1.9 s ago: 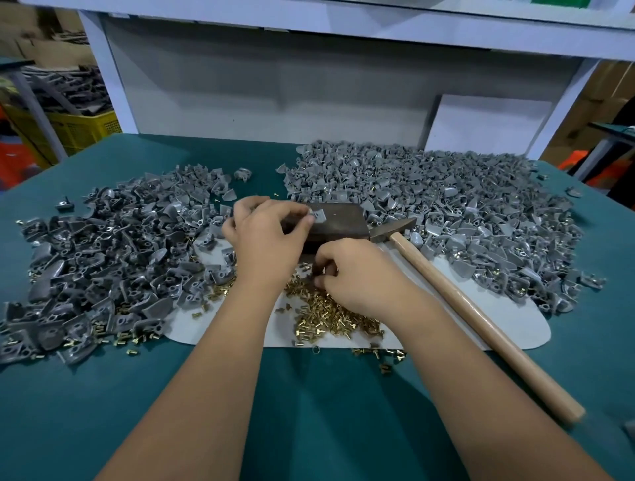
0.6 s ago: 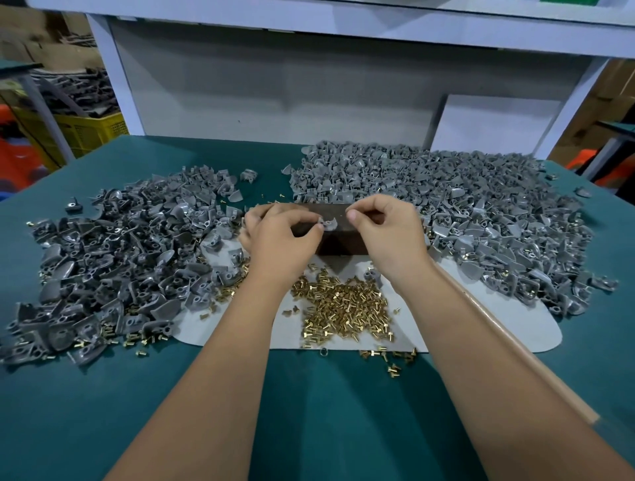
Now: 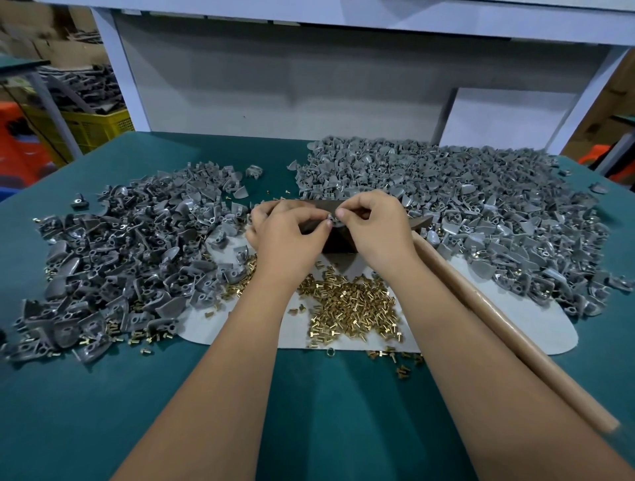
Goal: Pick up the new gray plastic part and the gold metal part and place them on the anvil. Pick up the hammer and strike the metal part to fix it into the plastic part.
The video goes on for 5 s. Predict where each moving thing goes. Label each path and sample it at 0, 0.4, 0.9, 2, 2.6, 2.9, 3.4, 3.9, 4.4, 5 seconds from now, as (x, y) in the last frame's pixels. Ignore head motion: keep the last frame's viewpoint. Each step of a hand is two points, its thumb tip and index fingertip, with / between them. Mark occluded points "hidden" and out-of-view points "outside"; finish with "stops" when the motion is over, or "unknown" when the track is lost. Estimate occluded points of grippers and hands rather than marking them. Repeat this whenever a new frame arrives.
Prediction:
hammer with wooden handle: (474, 300) (474, 300) (474, 300) (474, 300) (470, 287) (466, 285) (454, 231) (445, 239) (443, 240) (441, 228)
right hand: (337, 208)/(334, 212) (338, 207)/(336, 213) (341, 210)/(332, 212) (339, 212)/(335, 218) (425, 210)/(415, 211) (419, 250)/(436, 267) (393, 191)/(378, 143) (379, 198)/(359, 160) (376, 206)/(353, 175) (387, 192)/(361, 161)

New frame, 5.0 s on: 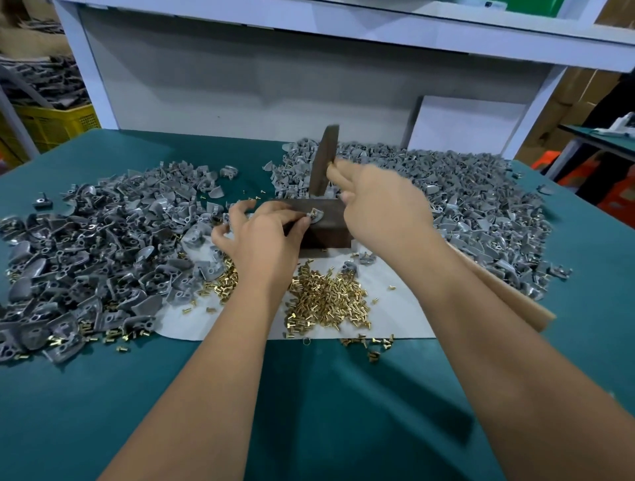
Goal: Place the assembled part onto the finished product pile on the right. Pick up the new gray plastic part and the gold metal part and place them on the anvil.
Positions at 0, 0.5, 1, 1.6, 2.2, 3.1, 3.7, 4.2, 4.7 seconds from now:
hammer with wooden handle: (404, 223) (403, 233) (404, 223) (414, 245) (409, 240) (429, 223) (429, 269) (434, 278) (439, 288)
right hand: (358, 191)/(333, 162) (353, 203)/(327, 177) (363, 191)/(349, 159) (378, 214)/(376, 204) (351, 211)/(314, 167) (394, 193)/(377, 165) (389, 234)/(390, 248) (331, 194)/(325, 199) (312, 204)/(316, 214)

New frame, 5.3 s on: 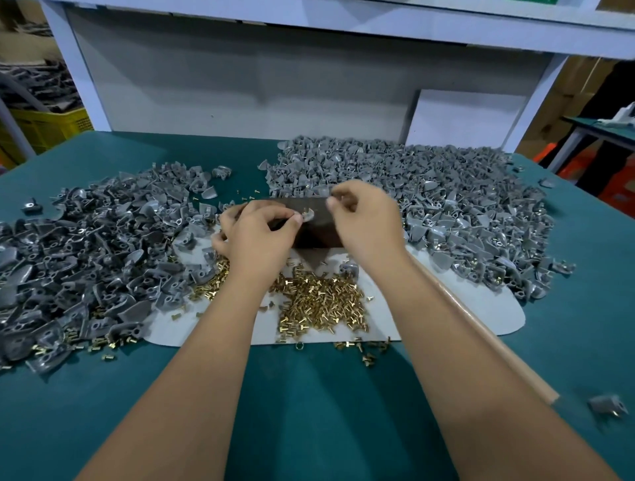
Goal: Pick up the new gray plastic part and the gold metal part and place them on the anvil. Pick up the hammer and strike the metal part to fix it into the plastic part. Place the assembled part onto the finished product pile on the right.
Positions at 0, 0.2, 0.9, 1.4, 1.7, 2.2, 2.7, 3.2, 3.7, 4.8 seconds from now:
hammer with wooden handle: (442, 286) (432, 276) (404, 203) (398, 229) (404, 235) (417, 250) (406, 263) (405, 260) (402, 263) (409, 279)
small gray plastic part: (307, 214) (306, 215) (306, 215) (307, 217) (307, 216) (300, 216) (299, 193) hidden hidden hidden
left hand: (299, 210)/(299, 214) (297, 209)/(297, 213) (297, 209)/(295, 214) (295, 211)/(294, 213) (296, 211)/(295, 213) (288, 208)/(295, 215) (298, 183)/(306, 194) (308, 178)/(310, 154) (249, 210)/(263, 200) (263, 225)/(288, 213)
right hand: (331, 197)/(326, 196) (394, 236)/(418, 257) (360, 177)/(334, 129) (360, 206)/(316, 162) (365, 214)/(326, 169) (396, 224)/(395, 195) (376, 244)/(376, 234) (374, 242)/(376, 223) (358, 252)/(344, 244) (366, 267)/(346, 266)

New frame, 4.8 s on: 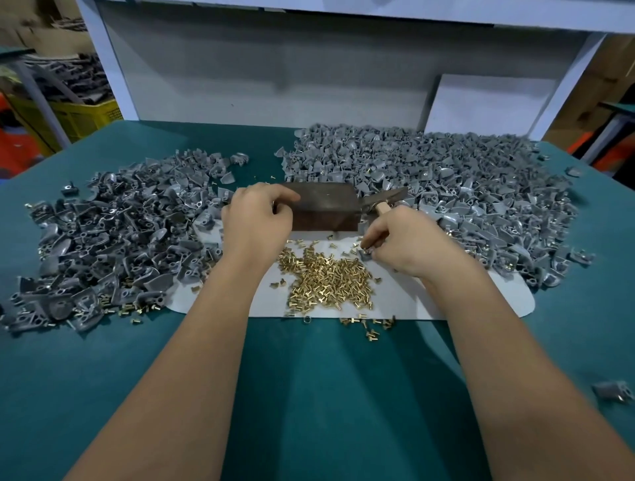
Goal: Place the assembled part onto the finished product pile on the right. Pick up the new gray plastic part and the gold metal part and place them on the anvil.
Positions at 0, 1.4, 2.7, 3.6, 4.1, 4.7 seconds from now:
small gray plastic part: (363, 248) (371, 163) (323, 194) (324, 188) (329, 195) (327, 199)
left hand: (277, 207)/(301, 196) (258, 188)/(270, 173) (319, 191)/(324, 178) (304, 183)/(311, 160) (320, 189)/(323, 184) (319, 191)/(321, 193)
right hand: (375, 250)/(356, 248) (370, 183)/(379, 156) (309, 234)/(302, 235) (336, 174)/(331, 175) (332, 187)/(329, 186) (328, 191)/(325, 192)

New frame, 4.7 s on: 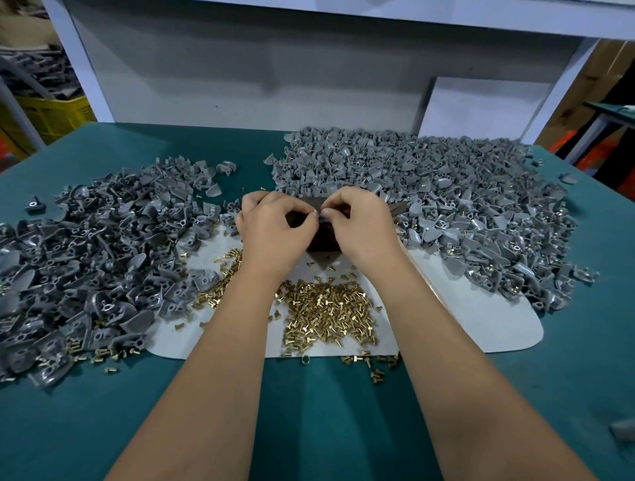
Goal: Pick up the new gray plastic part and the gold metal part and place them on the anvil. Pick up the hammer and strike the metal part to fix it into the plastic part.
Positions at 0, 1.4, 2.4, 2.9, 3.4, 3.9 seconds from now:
hammer with wooden handle: (427, 283) (427, 283) (423, 279) (440, 231) (418, 220) (424, 219)
right hand: (323, 208)/(320, 210) (321, 209)/(320, 217) (392, 252)/(402, 246) (383, 201)/(373, 182) (374, 190)/(349, 144) (373, 191)/(341, 145)

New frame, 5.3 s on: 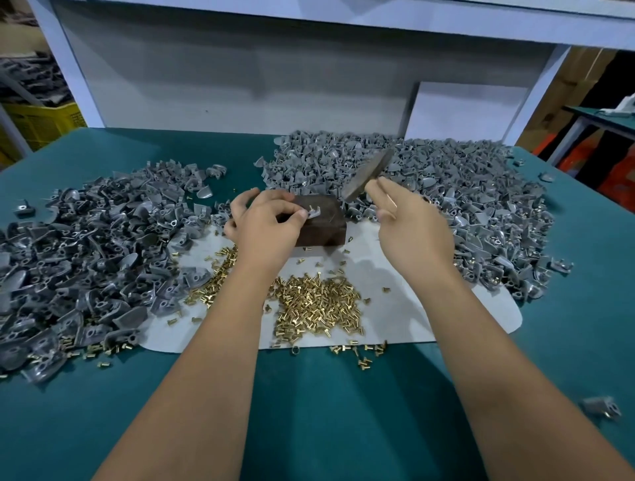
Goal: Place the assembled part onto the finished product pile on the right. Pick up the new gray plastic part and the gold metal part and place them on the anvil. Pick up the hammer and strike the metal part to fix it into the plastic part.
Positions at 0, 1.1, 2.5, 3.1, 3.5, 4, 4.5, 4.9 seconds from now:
hammer with wooden handle: (412, 233) (425, 280) (417, 222) (400, 222) (398, 233) (395, 236) (416, 242) (409, 265)
right hand: (389, 205)/(382, 174) (310, 201)/(310, 213) (373, 190)/(354, 151) (360, 195)/(332, 149) (355, 205)/(323, 159) (357, 208)/(328, 162) (396, 215)/(393, 190) (384, 223)/(381, 225)

